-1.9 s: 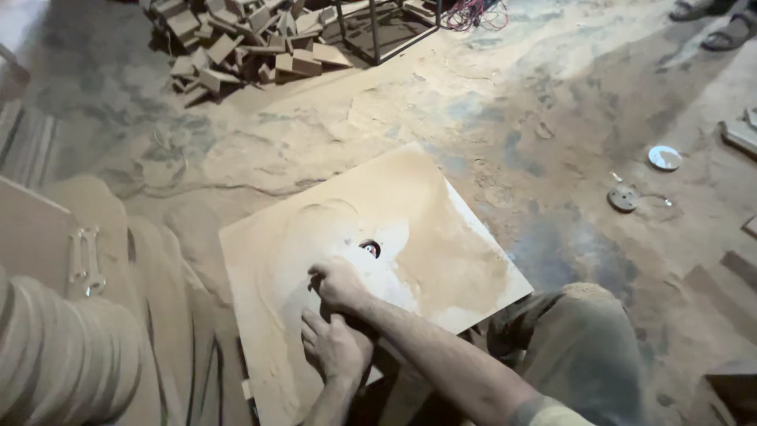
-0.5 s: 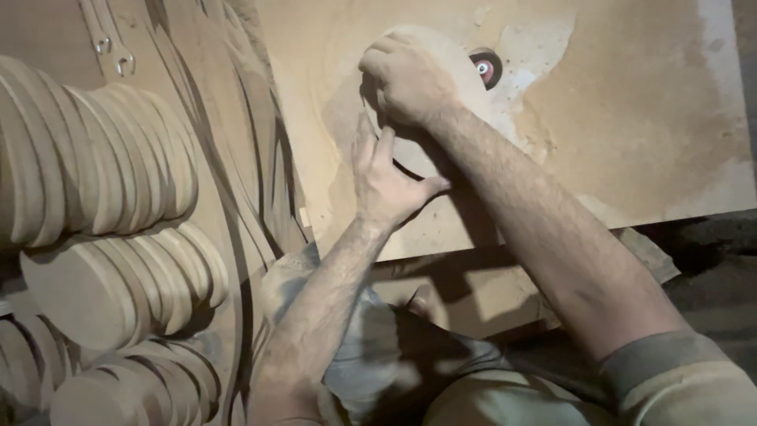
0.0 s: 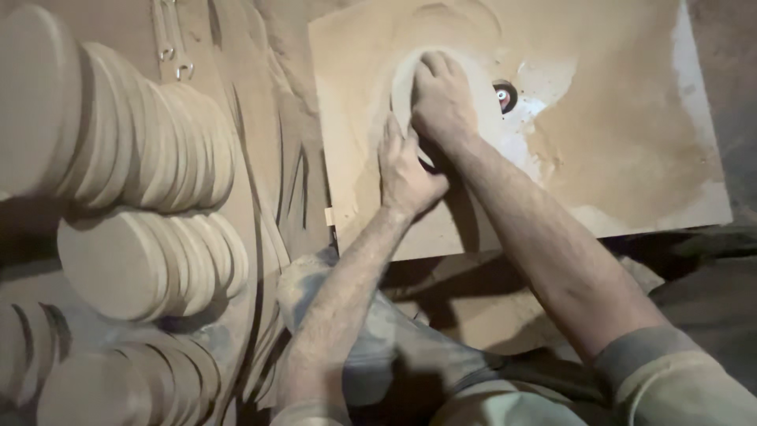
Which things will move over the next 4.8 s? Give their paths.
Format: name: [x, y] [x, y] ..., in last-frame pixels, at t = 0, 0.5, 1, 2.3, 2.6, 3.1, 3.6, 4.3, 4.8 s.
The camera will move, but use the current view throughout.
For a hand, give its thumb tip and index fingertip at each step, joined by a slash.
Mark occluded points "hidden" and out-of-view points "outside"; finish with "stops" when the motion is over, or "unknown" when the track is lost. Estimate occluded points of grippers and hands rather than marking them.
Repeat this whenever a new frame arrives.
oval wooden board: [447, 112] [438, 119] [439, 105] [431, 113] [438, 121] [448, 127] [453, 130] [455, 142] [457, 133]
left hand: [444, 170]/[413, 111] [451, 174]/[413, 143] [412, 150]/[427, 55] [434, 161]/[393, 106] [421, 146]/[415, 81] [437, 148]/[426, 101] [445, 160]/[421, 114] [426, 189]/[408, 108] [439, 186]/[389, 124]
right hand: [417, 95]/[416, 72] [414, 104]/[412, 96] [419, 81]/[421, 37] [420, 77]/[419, 56] [415, 74]/[414, 53] [414, 78]/[411, 62] [438, 70]/[439, 49] [423, 90]/[419, 71] [402, 82]/[404, 79]

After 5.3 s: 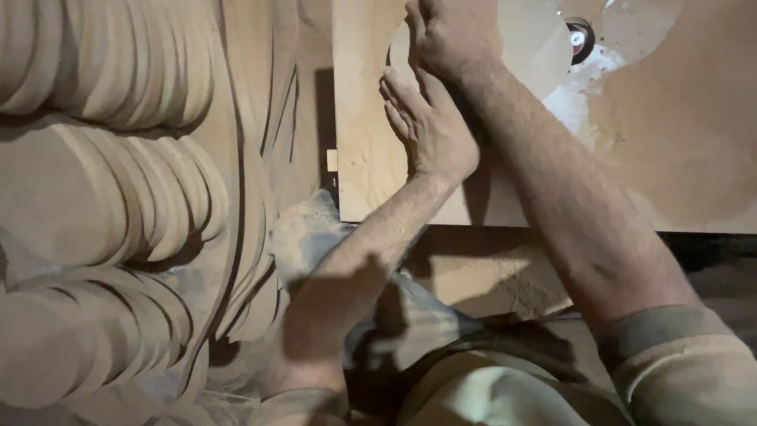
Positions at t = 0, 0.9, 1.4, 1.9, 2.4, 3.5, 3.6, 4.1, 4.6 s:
oval wooden board: [483, 50] [485, 49] [496, 73] [462, 227] [483, 228] [49, 151] [47, 145] [44, 204] [44, 204]
oval wooden board: [26, 350] [26, 350] [26, 350] [26, 350] [26, 350] [26, 350] [26, 350] outside [13, 378]
left hand: [454, 117]/[409, 62] [474, 125]/[425, 56] [519, 219]/[505, 174] [492, 254]/[494, 247] [490, 293]/[482, 252] [97, 156]/[82, 191] [98, 151]/[75, 183] [180, 280]/[93, 292] [92, 267]/[47, 281]
right hand: [411, 8]/[419, 13] outside [414, 21]/[425, 19] [416, 168]/[409, 145] [465, 235]/[493, 176] [474, 220]/[471, 200] [481, 220]/[477, 200] [514, 228]/[516, 207] [511, 243]/[514, 214]

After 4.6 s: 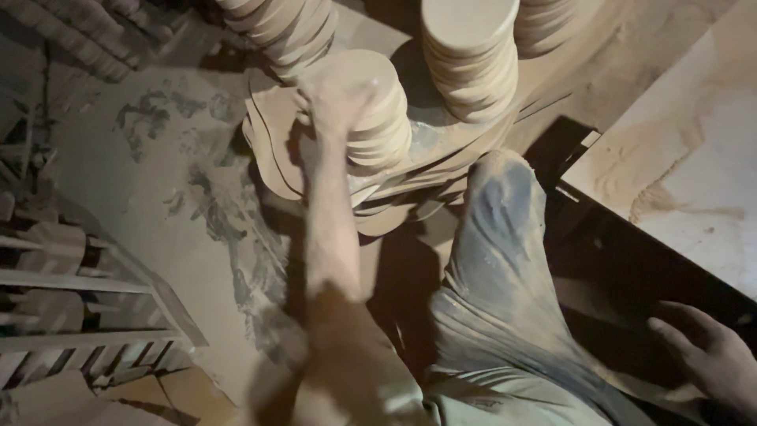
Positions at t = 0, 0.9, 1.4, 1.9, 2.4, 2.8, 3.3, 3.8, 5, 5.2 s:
oval wooden board: [347, 83] [567, 187] outside outside outside outside outside outside outside outside
left hand: [349, 80]/[321, 63] [504, 132]/[509, 89] outside [744, 188]/outside outside outside outside outside [676, 279]/[756, 217] [676, 273]/outside
right hand: [655, 327]/[667, 310] [679, 293]/[682, 248] outside outside outside outside outside/[727, 294] [752, 310]/[715, 293] [727, 311]/outside [727, 320]/outside

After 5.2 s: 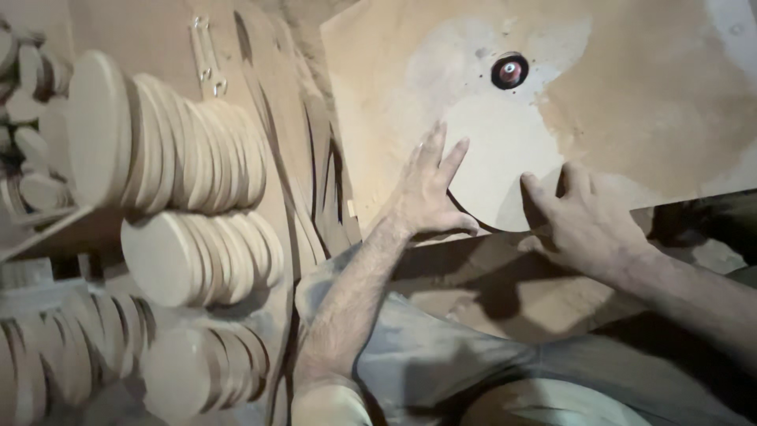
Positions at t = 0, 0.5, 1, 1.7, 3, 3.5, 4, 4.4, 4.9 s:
oval wooden board: [502, 163] [512, 147] [513, 139] [502, 136] [490, 142] [474, 127] [457, 114] [469, 114] [475, 123]
left hand: [476, 231]/[465, 139] [477, 215]/[477, 115] [484, 211]/[473, 111] [483, 205]/[475, 104] [480, 172]/[452, 103] [488, 177]/[430, 115] [476, 164]/[419, 110] [462, 151]/[425, 105] [441, 185]/[437, 96]
right hand: [522, 245]/[527, 174] [520, 228]/[541, 164] [527, 221]/[541, 146] [530, 218]/[530, 147] [481, 128]/[469, 101] [441, 119]/[439, 108] [436, 124]/[427, 107] [438, 117]/[435, 107] [453, 120]/[448, 112]

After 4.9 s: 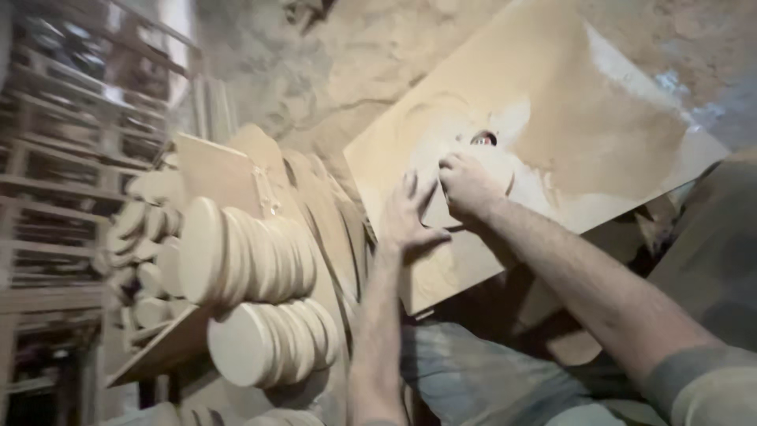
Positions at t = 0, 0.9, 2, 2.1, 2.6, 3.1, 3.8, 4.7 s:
oval wooden board: [465, 187] [449, 162] [461, 189] [458, 185] [444, 169] [438, 159] [454, 185] [440, 179]
left hand: [453, 236]/[432, 175] [473, 200]/[424, 169] [456, 252]/[430, 206] [447, 248]/[426, 196] [468, 211]/[434, 168] [448, 187]/[427, 162] [469, 231]/[441, 199] [444, 220]/[410, 171]
right hand: [449, 189]/[444, 184] [419, 161]/[420, 155] [441, 183]/[437, 172] [438, 184]/[435, 174] [420, 171]/[416, 161] [416, 157]/[418, 144] [437, 189]/[434, 177] [418, 180]/[412, 171]

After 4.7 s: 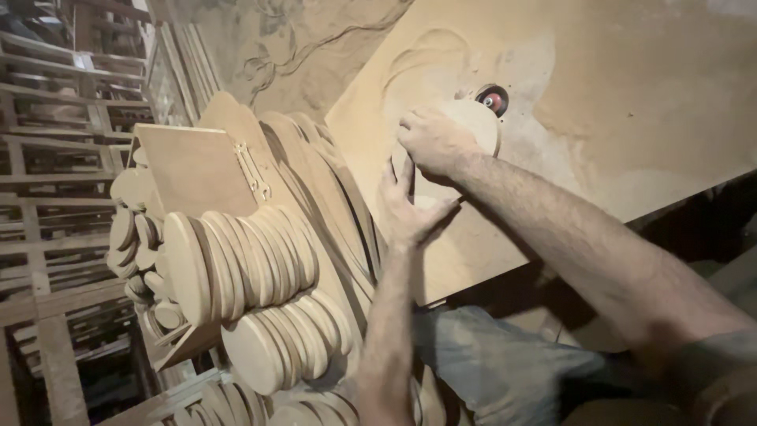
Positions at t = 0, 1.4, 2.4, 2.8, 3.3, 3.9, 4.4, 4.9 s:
oval wooden board: [446, 150] [456, 170] [435, 128] [446, 144] [448, 146] [447, 142] [440, 129] [438, 109]
left hand: [458, 202]/[408, 148] [447, 232]/[421, 164] [418, 145]/[402, 119] [430, 168]/[418, 141] [411, 104]/[413, 85] [407, 160]/[385, 146] [403, 142]/[386, 126] [414, 142]/[395, 122]
right hand: [419, 154]/[410, 145] [441, 177]/[433, 162] [410, 126]/[406, 120] [422, 138]/[423, 127] [412, 138]/[402, 126] [412, 142]/[411, 139] [405, 139]/[406, 120] [401, 121]/[396, 114]

